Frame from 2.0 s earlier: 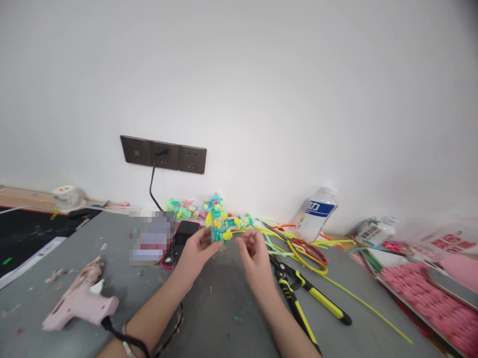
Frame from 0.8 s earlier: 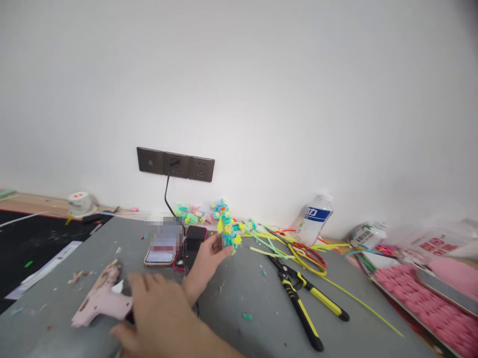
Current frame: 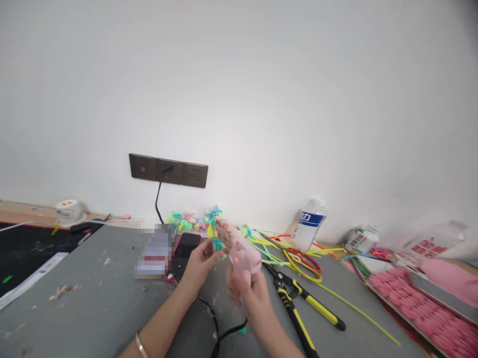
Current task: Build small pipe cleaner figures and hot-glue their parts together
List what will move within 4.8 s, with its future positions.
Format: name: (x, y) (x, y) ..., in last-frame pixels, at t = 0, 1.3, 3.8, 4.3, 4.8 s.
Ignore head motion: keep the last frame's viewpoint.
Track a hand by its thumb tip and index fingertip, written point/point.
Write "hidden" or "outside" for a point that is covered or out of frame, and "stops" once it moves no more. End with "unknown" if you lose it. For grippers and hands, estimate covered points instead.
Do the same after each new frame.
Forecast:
teal and yellow pipe cleaner figure: (216, 237) (222, 237) hidden (226, 242) (223, 238)
pink hot glue gun: (240, 253) (261, 259) (226, 278) (167, 294) (90, 316)
right hand: (231, 268)/(223, 258) (256, 263)/(245, 277) (216, 302)/(225, 260) unknown

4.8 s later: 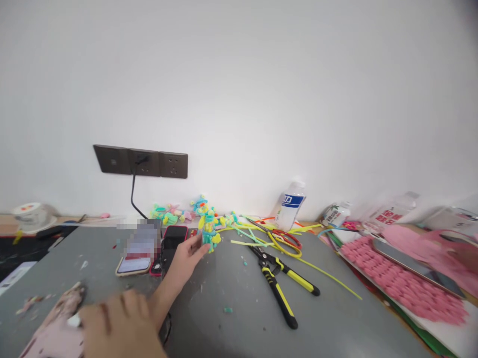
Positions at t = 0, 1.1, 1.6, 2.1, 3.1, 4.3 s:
left hand: (213, 245)/(213, 235) (210, 240)/(209, 230) (209, 239)/(208, 235) (206, 237)/(200, 234) (213, 249)/(209, 247) (215, 249)/(210, 253)
right hand: (93, 349)/(94, 321) (232, 234)/(230, 230) (229, 237)/(227, 234) (221, 241)/(221, 242) (216, 246)/(218, 249) (214, 244)/(214, 236)

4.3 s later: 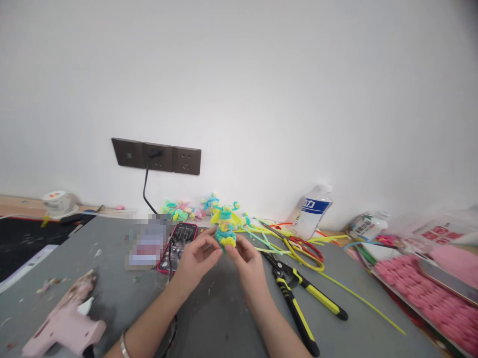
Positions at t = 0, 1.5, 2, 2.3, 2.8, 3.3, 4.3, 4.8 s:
teal and yellow pipe cleaner figure: (226, 228) (230, 231) (225, 233) (228, 233) (228, 238) (232, 234) (234, 232) (227, 237)
left hand: (225, 251)/(219, 254) (213, 239)/(210, 241) (214, 243)/(213, 243) (219, 246)/(216, 249) (221, 250)/(216, 256) (213, 244)/(214, 245) (210, 234)/(208, 237) (212, 234)/(210, 240)
right hand: (225, 245)/(224, 237) (234, 240)/(231, 234) (231, 241)/(227, 235) (235, 240)/(230, 235) (237, 239)/(228, 236) (243, 234)/(228, 233) (240, 238)/(234, 230) (228, 245)/(232, 239)

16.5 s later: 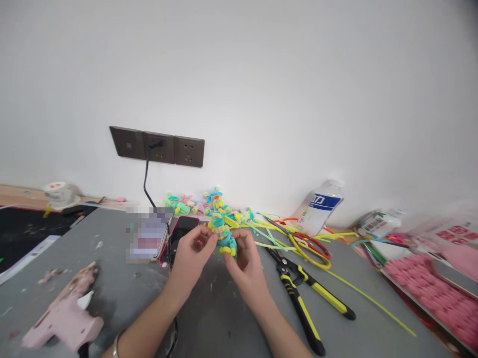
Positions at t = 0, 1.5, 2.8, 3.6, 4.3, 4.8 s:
left hand: (218, 235)/(212, 245) (217, 235)/(200, 241) (214, 227)/(210, 228) (217, 227)/(215, 226) (224, 237)/(222, 238) (226, 239)/(220, 237)
right hand: (223, 252)/(231, 240) (226, 251)/(234, 240) (231, 255)/(232, 241) (233, 243)/(235, 234) stops

